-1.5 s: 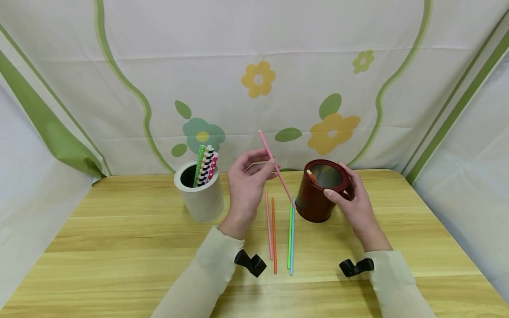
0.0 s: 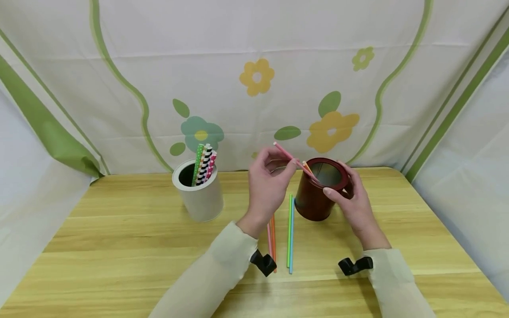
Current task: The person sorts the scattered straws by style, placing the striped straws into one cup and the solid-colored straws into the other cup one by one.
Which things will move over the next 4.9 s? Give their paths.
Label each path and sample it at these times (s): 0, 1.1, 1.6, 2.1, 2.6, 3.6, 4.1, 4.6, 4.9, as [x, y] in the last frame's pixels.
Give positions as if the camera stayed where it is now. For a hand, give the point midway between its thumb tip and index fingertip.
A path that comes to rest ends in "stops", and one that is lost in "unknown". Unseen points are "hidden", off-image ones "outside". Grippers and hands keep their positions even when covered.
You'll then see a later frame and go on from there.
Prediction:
pink straw: [297, 163] [310, 173] stops
pink straw: [269, 230] [269, 230] [269, 230] [269, 230] [269, 230] [269, 230] [261, 222] [260, 221] [257, 221]
left hand: [295, 159] [302, 163] [299, 163] [287, 169] [270, 189] [264, 204] [265, 205] stops

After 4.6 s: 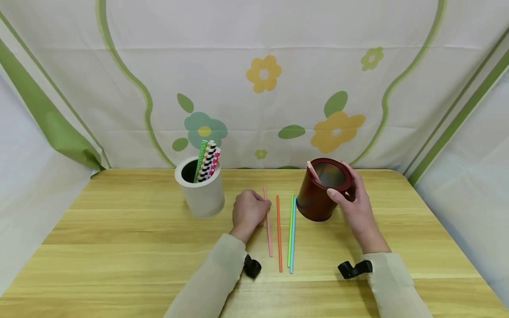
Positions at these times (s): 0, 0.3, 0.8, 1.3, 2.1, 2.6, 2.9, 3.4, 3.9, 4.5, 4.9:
pink straw: [268, 223] [265, 223] [268, 223] [270, 213] [289, 194] [300, 190] [296, 187] [294, 178] hidden [314, 166] [316, 171]
left hand: [267, 206] [268, 207] [267, 203] [264, 191] [270, 171] [271, 169] [268, 169] [268, 166] [276, 154] [296, 160] [304, 167]

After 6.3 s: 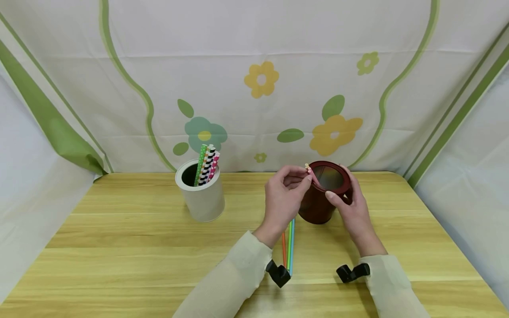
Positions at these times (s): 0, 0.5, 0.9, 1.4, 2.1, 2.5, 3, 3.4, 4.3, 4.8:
left hand: [312, 175] [298, 178] [283, 189] [277, 200] [281, 207] [283, 210] [282, 212] [283, 211] [283, 215] [277, 203]

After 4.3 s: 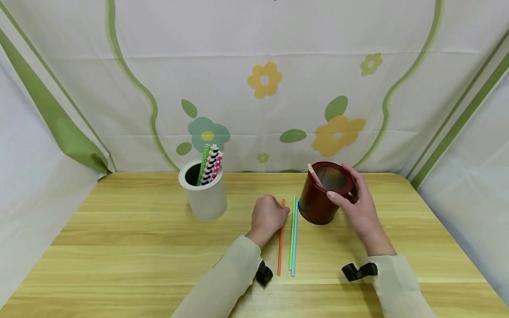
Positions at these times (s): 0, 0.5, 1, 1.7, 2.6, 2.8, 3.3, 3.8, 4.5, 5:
orange straw: [281, 237] [281, 230] [281, 217] [279, 178] [296, 162] [302, 167] [307, 171] [310, 175] [316, 180] [325, 183]
left hand: [286, 215] [280, 203] [274, 189] [265, 160] [285, 153] [293, 158] [302, 165] [307, 171] [308, 174] [305, 176]

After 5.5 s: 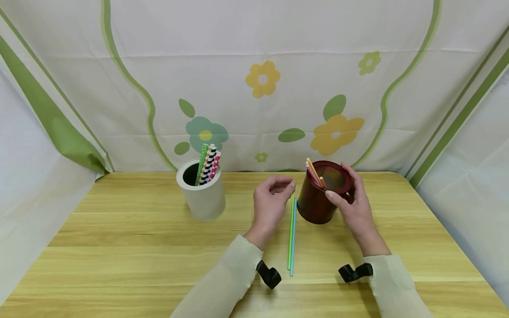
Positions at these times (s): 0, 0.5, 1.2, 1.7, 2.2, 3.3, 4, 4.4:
left hand: [295, 183] [290, 202] [293, 213] [294, 214] [294, 214] [291, 210] [287, 206] [283, 203]

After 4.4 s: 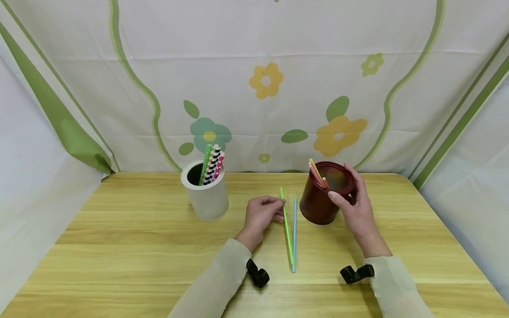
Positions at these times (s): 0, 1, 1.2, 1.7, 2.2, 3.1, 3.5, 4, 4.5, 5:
green straw: [286, 225] [280, 209] [279, 204] [281, 192] [280, 169] [295, 165] [307, 173] [310, 175] [316, 177] [321, 180]
left hand: [285, 204] [275, 186] [273, 180] [273, 167] [267, 153] [282, 156] [297, 168] [305, 172] [310, 176] [307, 177]

